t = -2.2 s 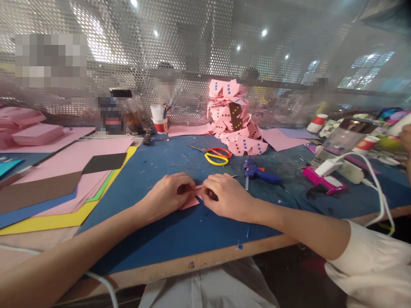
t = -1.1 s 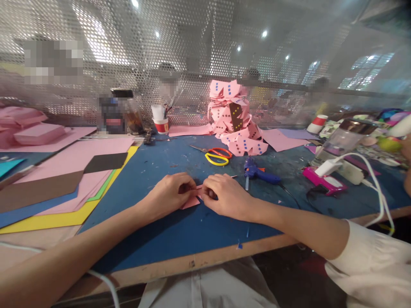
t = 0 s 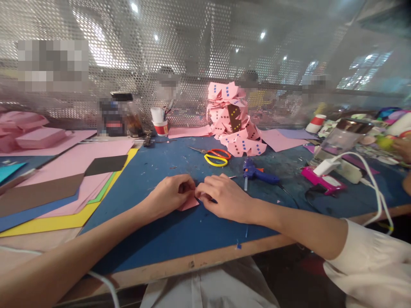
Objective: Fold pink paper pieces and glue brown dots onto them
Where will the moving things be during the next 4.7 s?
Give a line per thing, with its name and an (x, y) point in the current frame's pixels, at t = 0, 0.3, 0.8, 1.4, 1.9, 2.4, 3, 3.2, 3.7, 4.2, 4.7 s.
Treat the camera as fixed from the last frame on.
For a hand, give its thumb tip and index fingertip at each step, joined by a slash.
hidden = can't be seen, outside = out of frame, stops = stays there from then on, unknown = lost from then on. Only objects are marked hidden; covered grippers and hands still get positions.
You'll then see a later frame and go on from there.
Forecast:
right hand: (204, 197)/(200, 197) (202, 196)/(200, 197) (202, 197)/(200, 197) (206, 200)/(204, 201) (210, 198)/(202, 198) (211, 198)/(205, 200) (210, 198)/(201, 198) (209, 197)/(199, 197) (206, 198)/(198, 197) (208, 197)/(202, 199) (211, 200)/(207, 203)

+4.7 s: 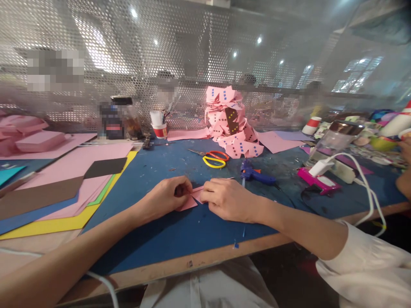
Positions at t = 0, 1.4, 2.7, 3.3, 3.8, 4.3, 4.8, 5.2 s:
pink paper collar piece: (194, 195) (197, 195) (201, 202) (201, 197) (200, 199) stops
left hand: (187, 196)/(191, 195) (194, 201)/(189, 199) (187, 201)/(194, 201) (187, 198)/(188, 203) (190, 199)/(190, 202) (190, 196)/(189, 203) stops
right hand: (209, 200)/(205, 203) (210, 193)/(205, 194) (207, 188)/(208, 188) (206, 190)/(202, 189) (203, 197)/(201, 196) (200, 196)/(200, 195) stops

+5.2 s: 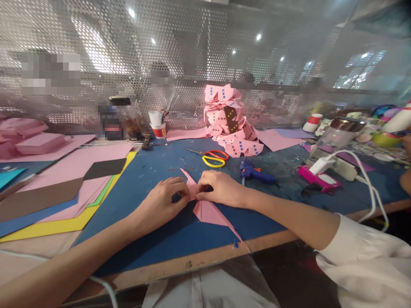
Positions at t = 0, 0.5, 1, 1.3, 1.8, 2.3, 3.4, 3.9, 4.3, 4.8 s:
left hand: (189, 195)/(188, 202) (188, 197)/(187, 202) (188, 197)/(186, 201) (187, 198)/(185, 201) (186, 199)/(185, 201) (185, 199)/(186, 201) (182, 200)/(191, 206) (171, 201)/(188, 206) stops

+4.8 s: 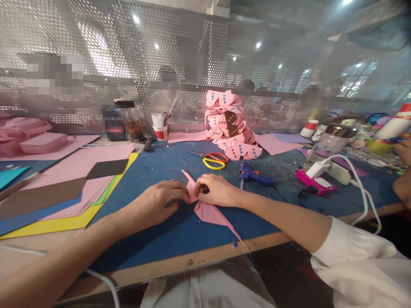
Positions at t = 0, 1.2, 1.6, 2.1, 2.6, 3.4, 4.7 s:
pink paper collar piece: (197, 202) (198, 202) (198, 202) (198, 202) (198, 202) (199, 200) (193, 185)
left hand: (172, 202)/(192, 204) (172, 201)/(191, 205) (172, 202)/(192, 203) (172, 202)/(190, 205) (173, 201)/(190, 204) (181, 191)/(191, 190) (175, 178)/(177, 179)
right hand: (202, 195)/(197, 195) (199, 197)/(198, 195) (198, 197)/(197, 195) (201, 197)/(198, 196) (202, 197)/(198, 196) (199, 193)/(200, 191) (201, 182)/(205, 185)

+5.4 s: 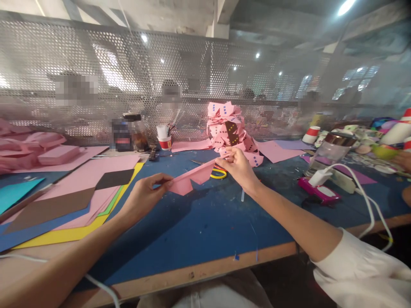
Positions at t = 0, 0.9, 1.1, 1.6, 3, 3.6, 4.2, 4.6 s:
pink paper collar piece: (191, 178) (195, 192) (194, 196) (193, 204) (191, 213) stops
left hand: (174, 182)/(174, 183) (186, 195)/(187, 201) (187, 197)/(189, 199) (193, 195)/(195, 197) (200, 187)/(197, 194) (200, 187)/(197, 196) (197, 188)/(200, 194) (196, 189)/(199, 196)
right hand: (218, 160)/(225, 149) (211, 165)/(213, 174) (208, 171)/(211, 179) (203, 178)/(206, 185) (199, 185)/(202, 187) (203, 186)/(200, 187) (201, 189)/(198, 190) (202, 191)/(198, 191)

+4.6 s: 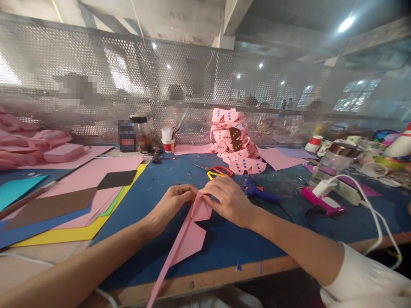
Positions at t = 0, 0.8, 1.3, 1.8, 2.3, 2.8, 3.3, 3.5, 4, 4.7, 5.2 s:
pink paper collar piece: (193, 217) (195, 217) (198, 215) (199, 217) (199, 215) (199, 212) stops
left hand: (199, 192)/(202, 199) (205, 195)/(204, 203) (205, 200)/(199, 209) (209, 202)/(201, 210) (208, 200)/(201, 211) (206, 198)/(200, 208) (206, 197)/(199, 206) (206, 199)/(200, 207) (208, 201)/(202, 209) (206, 198)/(199, 210) (206, 198)/(199, 210)
right hand: (205, 194)/(200, 194) (204, 190)/(206, 192) (206, 186)/(212, 194) (205, 188)/(208, 197) (204, 192)/(209, 198) (209, 181)/(221, 192) (209, 182)/(223, 190) (209, 182)/(219, 191) (208, 183)/(216, 191) (207, 189)/(208, 195) (204, 196)/(211, 198)

